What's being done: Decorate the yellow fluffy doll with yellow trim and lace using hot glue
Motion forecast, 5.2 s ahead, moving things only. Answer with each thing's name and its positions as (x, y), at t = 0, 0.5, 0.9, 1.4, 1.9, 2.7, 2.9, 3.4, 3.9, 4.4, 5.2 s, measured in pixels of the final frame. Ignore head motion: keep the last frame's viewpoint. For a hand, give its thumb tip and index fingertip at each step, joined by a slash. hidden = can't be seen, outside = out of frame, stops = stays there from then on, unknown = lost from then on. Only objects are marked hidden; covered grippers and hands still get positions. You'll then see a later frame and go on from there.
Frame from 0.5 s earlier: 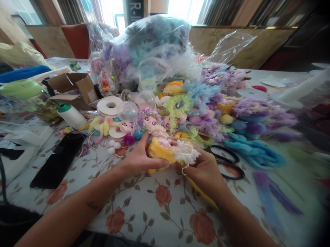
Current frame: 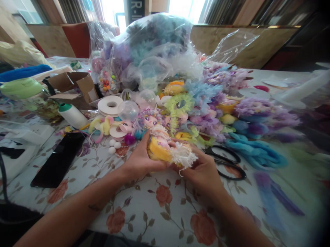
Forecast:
yellow fluffy doll with white lace: (167, 151) (169, 150) (170, 150) (170, 150) (169, 147) (164, 144) stops
yellow fluffy trim strip: (202, 191) (202, 191) (203, 191) (203, 191) (203, 192) (186, 177) (176, 187) (175, 180) (179, 162) (177, 163) hidden
left hand: (170, 164)/(156, 131) (170, 160)/(162, 132) (166, 155)/(160, 131) (167, 156)/(160, 131) (171, 157)/(157, 128) (165, 149)/(168, 143) (168, 154)/(166, 141) (161, 148)/(160, 131) (168, 157)/(159, 128) (168, 159)/(160, 129) (163, 156)/(160, 128)
right hand: (171, 162)/(170, 147) (173, 166)/(174, 147) (175, 167)/(177, 149) (175, 166)/(177, 148) (172, 160)/(174, 141) (178, 153)/(186, 141) (171, 157)/(178, 154) (174, 156)/(173, 154) (176, 158)/(173, 154) (172, 158)/(169, 155) (174, 160)/(167, 160)

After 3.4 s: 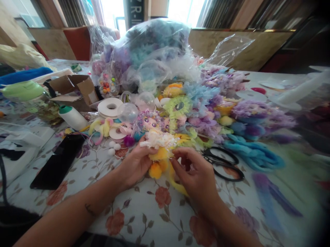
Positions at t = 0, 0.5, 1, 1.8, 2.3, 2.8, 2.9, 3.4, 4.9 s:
yellow fluffy trim strip: (174, 181) (177, 163) (176, 164) hidden hidden hidden hidden hidden (163, 162)
left hand: (160, 150)/(159, 133) (167, 158)/(158, 130) (167, 160)/(159, 131) (161, 157)/(159, 130) (167, 159)/(157, 130) (168, 158)/(158, 131) (168, 157)/(158, 131) (168, 158)/(158, 129) (159, 145)/(158, 144)
right hand: (173, 157)/(172, 155) (175, 159)/(171, 156) (170, 159)/(168, 156) (173, 161)/(165, 161) (173, 161)/(165, 159) (172, 161)/(165, 160) (172, 161)/(164, 162) (173, 161)/(167, 163) (172, 165)/(162, 163)

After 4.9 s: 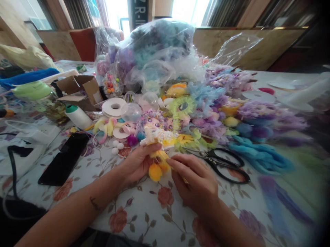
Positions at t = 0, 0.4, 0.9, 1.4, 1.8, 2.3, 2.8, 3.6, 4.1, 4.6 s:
yellow fluffy doll with white lace: (158, 144) (160, 145) (161, 145) (160, 147) (163, 147) (164, 145) (165, 150) stops
yellow fluffy trim strip: (166, 162) (172, 175) (173, 184) (167, 182) (168, 184) (170, 181) stops
left hand: (162, 145)/(161, 145) (160, 141)/(167, 145) (162, 144)/(175, 150) (164, 153)/(167, 151) (165, 147)/(170, 150) (164, 143)/(162, 135) (167, 147)/(164, 137) (167, 147)/(166, 139) (170, 153)/(167, 141) (170, 152)/(163, 143)
right hand: (176, 165)/(166, 163) (184, 165)/(175, 153) (179, 161)/(173, 146) (175, 166)/(171, 149) (175, 167)/(169, 150) (180, 160)/(180, 152) (175, 158)/(171, 159) (175, 161)/(167, 164) (174, 162)/(169, 165) (175, 158)/(175, 161)

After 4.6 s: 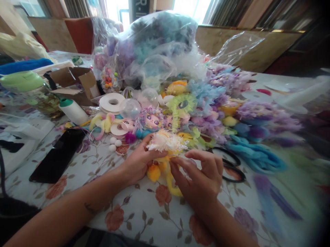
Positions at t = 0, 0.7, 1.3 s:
yellow fluffy trim strip: (170, 181) (170, 180) (165, 160)
right hand: (174, 156)/(175, 159) (175, 157)/(172, 159) (171, 165)/(165, 161)

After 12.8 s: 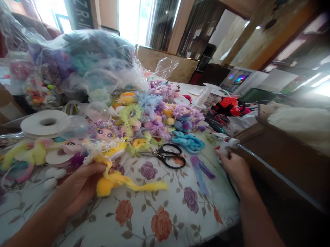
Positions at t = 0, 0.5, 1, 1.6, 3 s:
yellow fluffy trim strip: (136, 186) (125, 185) (125, 185) (132, 192) (113, 171)
left hand: (108, 166)/(110, 159) (111, 167)/(111, 159) (113, 167)/(112, 149) (112, 172)/(113, 160) (111, 164)/(106, 147)
right hand: (217, 152)/(224, 162) (127, 161)/(128, 163) (114, 152)/(112, 152) (99, 139)/(96, 139) (120, 169)/(112, 165)

